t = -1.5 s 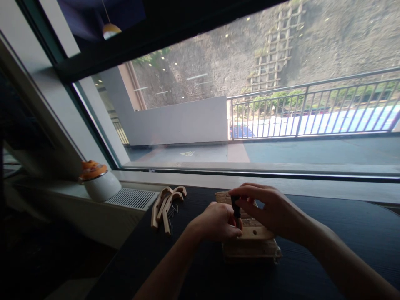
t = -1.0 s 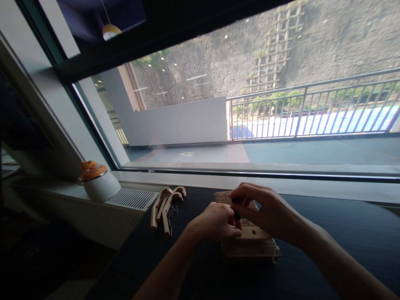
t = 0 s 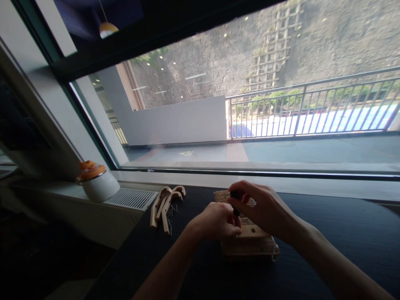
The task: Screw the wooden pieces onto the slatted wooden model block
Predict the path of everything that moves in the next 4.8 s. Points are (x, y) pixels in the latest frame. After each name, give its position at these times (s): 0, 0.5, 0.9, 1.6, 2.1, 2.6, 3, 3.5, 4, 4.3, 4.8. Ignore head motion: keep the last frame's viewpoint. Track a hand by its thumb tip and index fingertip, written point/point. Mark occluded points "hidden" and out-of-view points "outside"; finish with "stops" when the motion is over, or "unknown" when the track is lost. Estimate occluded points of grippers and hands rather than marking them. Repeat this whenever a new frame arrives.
left hand: (239, 233)/(239, 232) (240, 233)/(238, 232) (241, 232)/(238, 231) (241, 232)/(237, 231) (240, 232)/(238, 231) (240, 233)/(236, 232) (239, 232)/(238, 231) (233, 227)/(236, 232) (237, 241)/(239, 232) stops

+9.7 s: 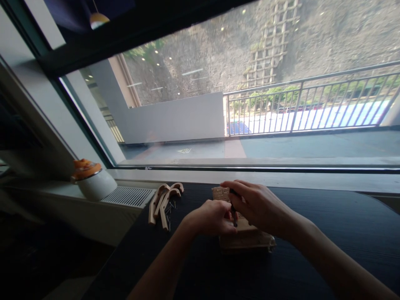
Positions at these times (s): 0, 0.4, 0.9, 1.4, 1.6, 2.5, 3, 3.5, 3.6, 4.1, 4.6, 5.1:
right hand: (231, 195)/(219, 187) (228, 196)/(221, 190) (231, 197)/(219, 190) (231, 198)/(218, 186) (226, 198)/(221, 191) (231, 199)/(223, 196) (239, 202)/(224, 195) (236, 202)/(221, 189) (235, 201)/(223, 192) (236, 196)/(220, 184) (234, 197)/(226, 190) (239, 194)/(229, 189)

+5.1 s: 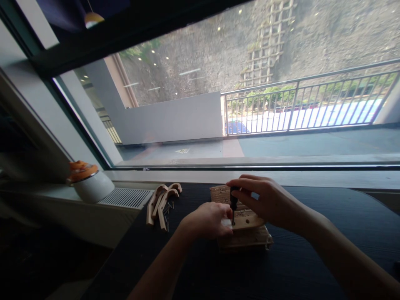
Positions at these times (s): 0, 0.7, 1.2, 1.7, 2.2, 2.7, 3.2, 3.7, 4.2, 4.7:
left hand: (232, 232)/(231, 224) (232, 232)/(230, 223) (233, 232)/(230, 225) (232, 232)/(231, 222) (232, 232)/(231, 223) (233, 232)/(230, 224) (232, 232)/(229, 224) (232, 232)/(229, 225) (227, 233)/(227, 209) (227, 226)/(220, 204)
right hand: (236, 193)/(226, 188) (232, 195)/(223, 190) (229, 199)/(217, 193) (232, 194)/(221, 188) (234, 196)/(222, 188) (231, 202)/(214, 197) (232, 200)/(217, 194) (227, 199)/(220, 194) (231, 198)/(216, 192) (229, 198)/(220, 192)

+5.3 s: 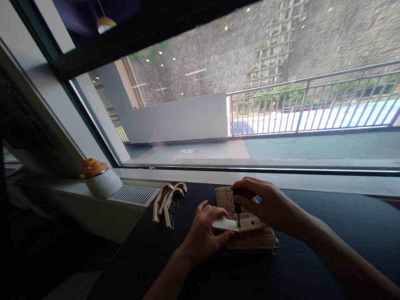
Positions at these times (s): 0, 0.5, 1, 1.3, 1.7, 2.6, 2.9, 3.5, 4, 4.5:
left hand: (232, 233)/(228, 218) (230, 232)/(227, 215) (230, 231)/(224, 204) (230, 231)/(224, 203) (230, 231)/(225, 205) stops
right hand: (236, 197)/(230, 192) (235, 205)/(219, 195) (229, 205)/(222, 197) (233, 204)/(218, 194) (235, 197)/(233, 190) (237, 198)/(231, 190) (241, 201)/(226, 189) (240, 199)/(226, 189) (237, 198)/(235, 193) (240, 200)/(225, 192)

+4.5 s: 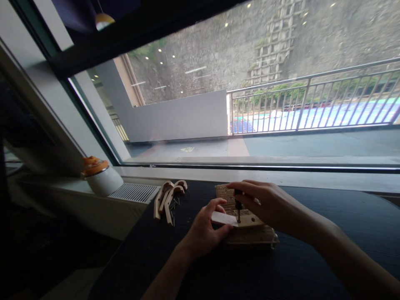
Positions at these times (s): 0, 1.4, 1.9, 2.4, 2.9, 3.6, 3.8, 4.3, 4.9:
right hand: (240, 196)/(225, 188) (239, 194)/(227, 187) (237, 201)/(228, 204) (235, 198)/(229, 195) (236, 197)/(226, 191) (243, 188)/(235, 186) (243, 187)/(237, 184) (244, 188)/(232, 183) (242, 190)/(234, 186)

